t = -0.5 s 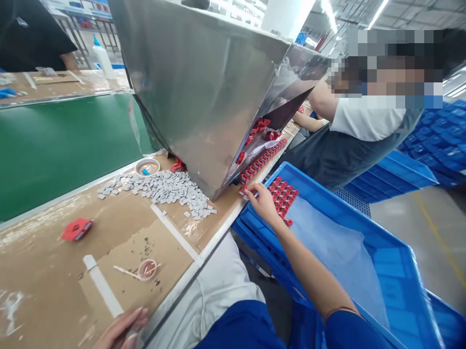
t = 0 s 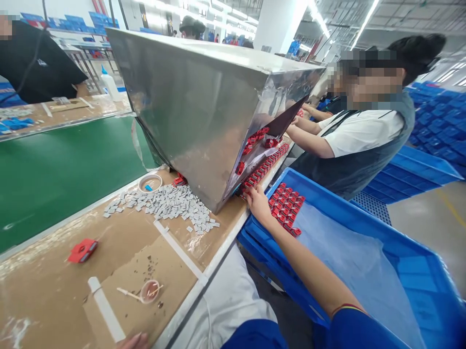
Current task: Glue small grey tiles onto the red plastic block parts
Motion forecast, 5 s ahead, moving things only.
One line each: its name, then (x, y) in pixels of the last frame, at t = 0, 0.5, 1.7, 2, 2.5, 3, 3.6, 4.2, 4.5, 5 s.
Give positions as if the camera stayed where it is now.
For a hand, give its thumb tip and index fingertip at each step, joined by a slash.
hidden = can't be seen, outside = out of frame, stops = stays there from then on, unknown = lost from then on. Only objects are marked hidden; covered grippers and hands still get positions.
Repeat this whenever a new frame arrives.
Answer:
red plastic block: (83, 251) (83, 251) outside (99, 346) outside outside outside outside outside outside
thin glue applicator stick: (154, 290) (154, 290) (150, 295) (146, 296) (152, 288) (157, 286) (154, 291) outside outside (124, 335)
right hand: (246, 193)/(243, 193) (241, 216)/(239, 217) (161, 287)/(152, 296) (156, 288)/(150, 295) (161, 279)/(158, 286) (167, 277)/(169, 279) (165, 281)/(170, 281) (131, 343)/outside (133, 340)/outside (148, 312)/(145, 320)

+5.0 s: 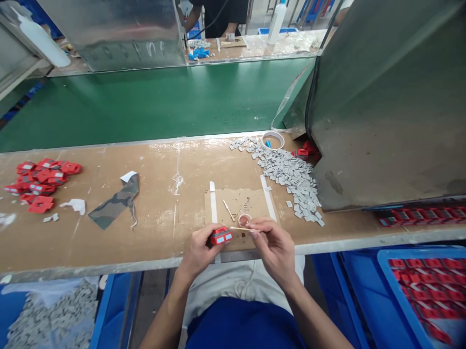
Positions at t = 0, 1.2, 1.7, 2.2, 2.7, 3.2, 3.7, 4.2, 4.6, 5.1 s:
red plastic block: (221, 237) (211, 235) (238, 234) (289, 238) (247, 277) (228, 266) (261, 253) (290, 218) (289, 218) (298, 210)
thin glue applicator stick: (242, 229) (251, 227) (251, 227) (251, 227) (251, 227) (251, 227) hidden hidden hidden hidden
small grey tile: hidden hidden (275, 229) (300, 231) (258, 272) (239, 262) (270, 248) (294, 218) (290, 217) (293, 213)
left hand: (227, 239)/(226, 231) (213, 243)/(211, 227) (236, 248)/(239, 212) (307, 251)/(283, 216) (263, 291)/(251, 250) (237, 276)/(242, 250) (257, 252)/(262, 237) (279, 223)/(283, 223) (274, 223)/(281, 224) (282, 223)/(301, 199)
right hand: (253, 230)/(251, 232) (293, 209)/(281, 209) (280, 225)/(268, 225) (302, 230)/(294, 245) (267, 269)/(254, 282) (242, 270)/(244, 275) (285, 264)/(261, 237) (290, 227)/(281, 206) (290, 226)/(282, 209) (313, 218)/(306, 203)

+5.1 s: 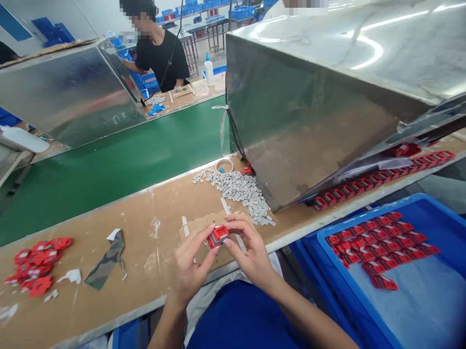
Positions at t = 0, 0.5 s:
red plastic block: (218, 236) (230, 246)
small grey tile: (215, 238) (229, 248)
left hand: (215, 246)/(217, 228) (226, 252)/(235, 240)
right hand: (224, 239)/(221, 230) (235, 248)/(236, 252)

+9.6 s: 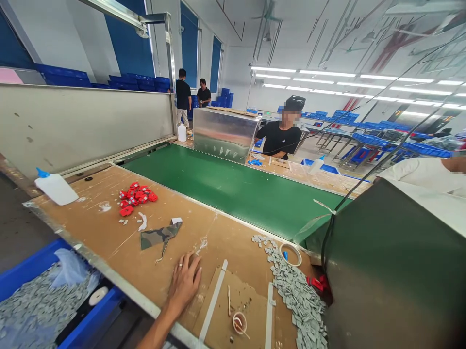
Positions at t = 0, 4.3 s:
left hand: (195, 268)/(200, 258) (204, 262)/(209, 257)

